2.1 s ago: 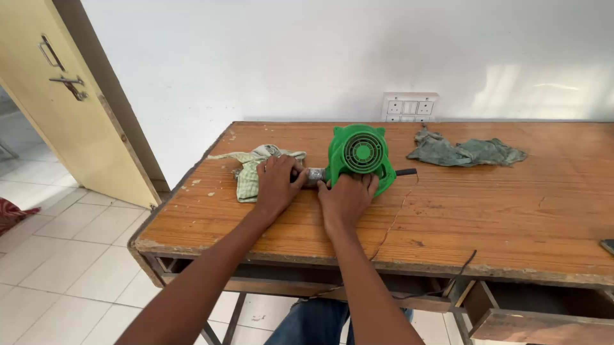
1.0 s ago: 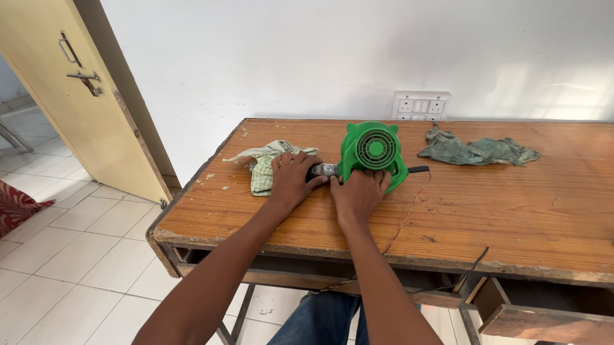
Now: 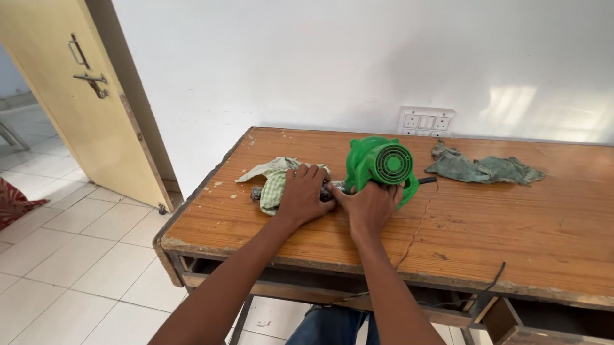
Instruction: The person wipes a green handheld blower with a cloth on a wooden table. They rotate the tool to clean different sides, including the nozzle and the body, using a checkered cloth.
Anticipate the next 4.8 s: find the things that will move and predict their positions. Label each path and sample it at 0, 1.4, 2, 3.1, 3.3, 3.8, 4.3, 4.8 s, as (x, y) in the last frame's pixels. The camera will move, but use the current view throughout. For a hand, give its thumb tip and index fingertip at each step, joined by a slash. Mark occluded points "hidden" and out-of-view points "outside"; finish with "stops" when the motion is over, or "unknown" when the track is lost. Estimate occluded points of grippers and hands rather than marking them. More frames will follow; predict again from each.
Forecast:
green handheld blower: (372, 171) (385, 168) stops
light green checkered cloth: (274, 182) (288, 169) (295, 170) (290, 171) stops
left hand: (331, 200)/(326, 181) (269, 169)/(258, 161) (285, 162)/(265, 161) (277, 156)/(275, 185) (280, 160)/(274, 188) (280, 165)/(275, 189) (280, 160)/(281, 185) (281, 163)/(284, 181)
right hand: (328, 186)/(356, 195) (339, 185)/(368, 191) (340, 185)/(365, 197) (342, 188)/(367, 200) stops

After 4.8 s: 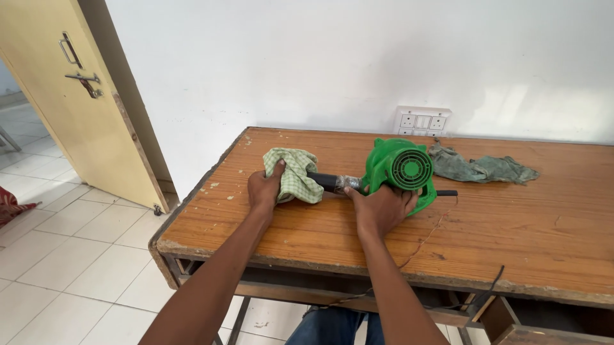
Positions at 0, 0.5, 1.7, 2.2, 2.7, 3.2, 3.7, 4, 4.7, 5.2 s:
light green checkered cloth: (293, 173) (294, 176) (272, 164) (281, 165) (280, 166) (279, 167) (270, 160) (294, 160) (280, 166) (284, 174)
left hand: (283, 162)/(285, 180) (280, 166)/(274, 188) (287, 165)/(269, 182) (307, 182)/(280, 178) (305, 181)/(278, 178) (303, 182)/(281, 180) (285, 173)/(267, 168) (311, 188)/(309, 168) (264, 165)/(255, 169) (277, 161)/(285, 175)

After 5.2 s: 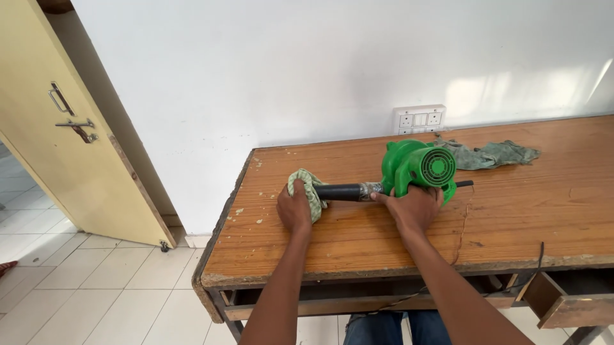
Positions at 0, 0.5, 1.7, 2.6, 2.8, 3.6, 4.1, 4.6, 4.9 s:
light green checkered cloth: (307, 191) (308, 191) (321, 195) (314, 193) stops
left hand: (299, 180)/(307, 192) (292, 178)/(307, 199) (289, 175)/(294, 176) (301, 172)/(299, 167) (301, 171)/(300, 168) (301, 170)/(290, 171) (301, 170)/(280, 177) (300, 172)/(286, 181) (302, 171)/(298, 183)

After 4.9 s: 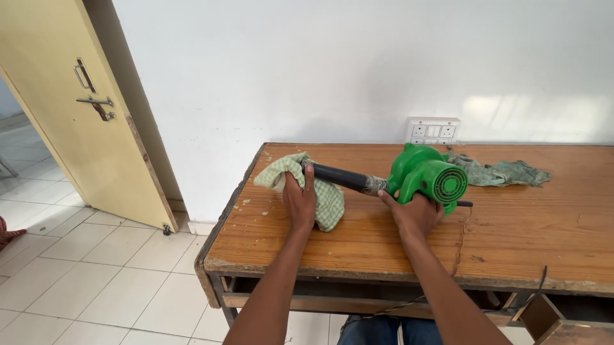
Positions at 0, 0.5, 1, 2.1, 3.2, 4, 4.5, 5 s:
light green checkered cloth: (319, 195) (321, 200) (322, 201) (325, 205) (300, 188) (312, 197) stops
left hand: (310, 166)/(305, 178) (309, 167)/(307, 181) (312, 168)/(305, 180) (294, 167)/(305, 185) (302, 171)/(296, 177) (295, 174)/(299, 180) (293, 177)/(296, 187) (299, 171)/(296, 182)

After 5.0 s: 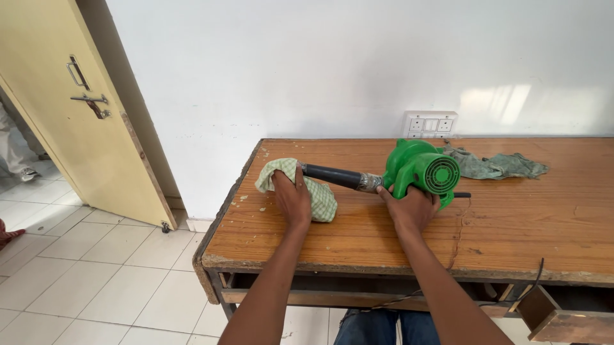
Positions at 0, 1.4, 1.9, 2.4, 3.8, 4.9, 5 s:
light green checkered cloth: (312, 195) (312, 202) (275, 172) (338, 169) (334, 192) (292, 200) (292, 199)
left hand: (298, 164)/(295, 175) (299, 179)/(284, 183) (296, 173)/(274, 169) (328, 186)/(319, 172) (336, 196)/(338, 172) (317, 194)/(314, 173) (320, 195)/(317, 173)

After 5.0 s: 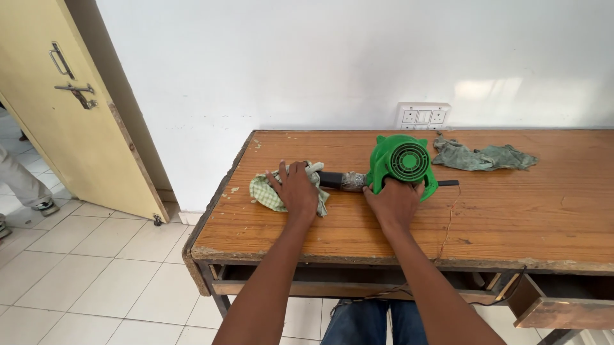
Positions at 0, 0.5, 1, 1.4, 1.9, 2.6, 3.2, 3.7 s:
green handheld blower: (393, 165) (393, 160) (386, 147) (378, 157) (375, 165) (375, 175) (380, 144) (388, 147)
light green checkered cloth: (278, 191) (288, 191) (277, 190) (284, 187) (274, 184) (269, 182) (261, 183) (262, 178)
left hand: (307, 187)/(303, 165) (328, 194)/(321, 174) (337, 183)/(321, 172) (326, 195)/(318, 185) (325, 192)/(318, 183) (326, 184)/(315, 175) (320, 182)/(307, 174) (310, 185)/(308, 165)
right hand: (365, 188)/(378, 194) (373, 184)/(382, 188) (368, 176)/(385, 158) (368, 181)/(376, 163) (388, 183)/(378, 168) (354, 187)/(368, 168) (354, 174)/(376, 156) (361, 169)/(380, 173)

